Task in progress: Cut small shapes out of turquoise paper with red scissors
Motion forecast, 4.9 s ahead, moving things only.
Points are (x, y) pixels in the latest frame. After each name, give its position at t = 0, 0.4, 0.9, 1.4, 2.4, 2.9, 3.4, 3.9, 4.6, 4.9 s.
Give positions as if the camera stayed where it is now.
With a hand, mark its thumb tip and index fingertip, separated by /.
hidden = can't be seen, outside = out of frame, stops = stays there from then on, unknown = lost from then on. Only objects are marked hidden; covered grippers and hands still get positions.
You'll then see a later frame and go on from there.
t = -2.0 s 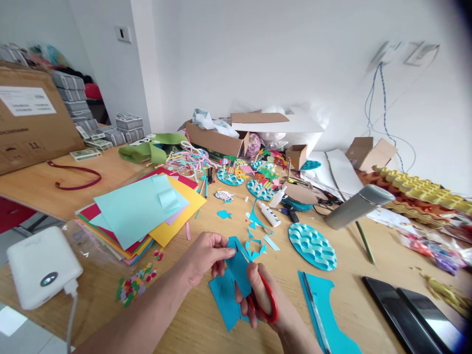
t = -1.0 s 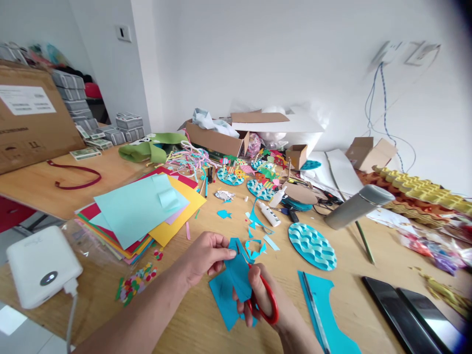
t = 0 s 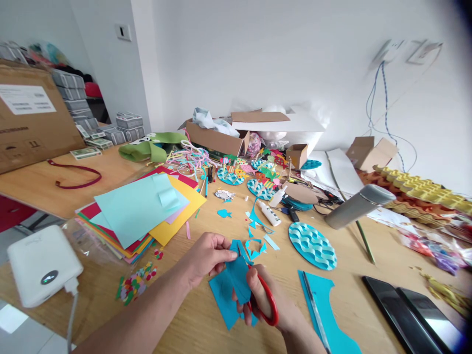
right hand: (245, 268)/(234, 297) (245, 262)/(237, 293) (243, 263)/(240, 287) (246, 264)/(242, 295) (245, 260)/(240, 299) (246, 265)/(240, 302) (244, 268)/(239, 298) stops

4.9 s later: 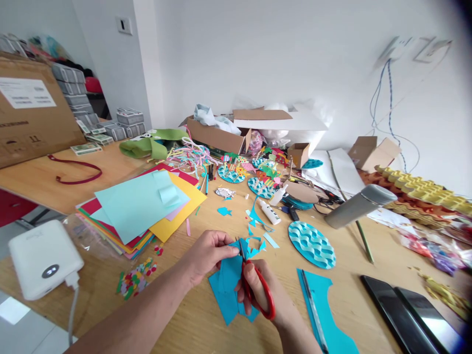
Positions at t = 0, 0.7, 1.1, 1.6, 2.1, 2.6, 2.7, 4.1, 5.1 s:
small turquoise paper piece: (231, 266) (228, 268) (227, 268) (226, 266) (223, 264) (223, 265) (223, 265) (221, 264) (219, 263)

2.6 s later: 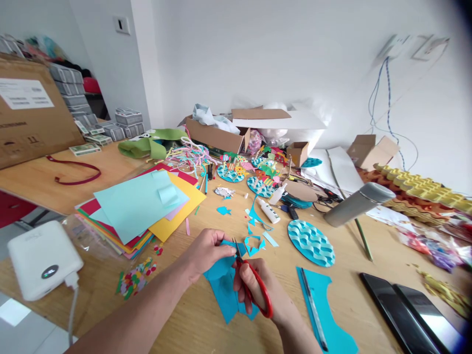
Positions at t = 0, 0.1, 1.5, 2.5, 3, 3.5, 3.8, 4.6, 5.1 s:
red-handled scissors: (248, 276) (248, 276) (248, 277) (248, 278) (247, 278) (255, 270) (259, 269) (246, 272) (246, 272)
small turquoise paper piece: (222, 264) (222, 264) (220, 262) (218, 262) (217, 263) (230, 241) (236, 236) (223, 238) (222, 238)
left hand: (239, 252)/(238, 252) (239, 251)/(238, 252) (239, 254)/(237, 258) (238, 252)/(234, 259) (239, 254)/(233, 261) (226, 221)/(239, 244) (250, 253)/(252, 253) (238, 243)/(229, 256) (236, 244)/(230, 254)
right hand: (239, 263)/(236, 291) (239, 263)/(236, 292) (237, 266)/(236, 291) (237, 267)/(238, 294) (236, 271)/(239, 297) (253, 248)/(238, 282) (258, 244)/(239, 277) (239, 254)/(226, 274) (242, 255)/(225, 274)

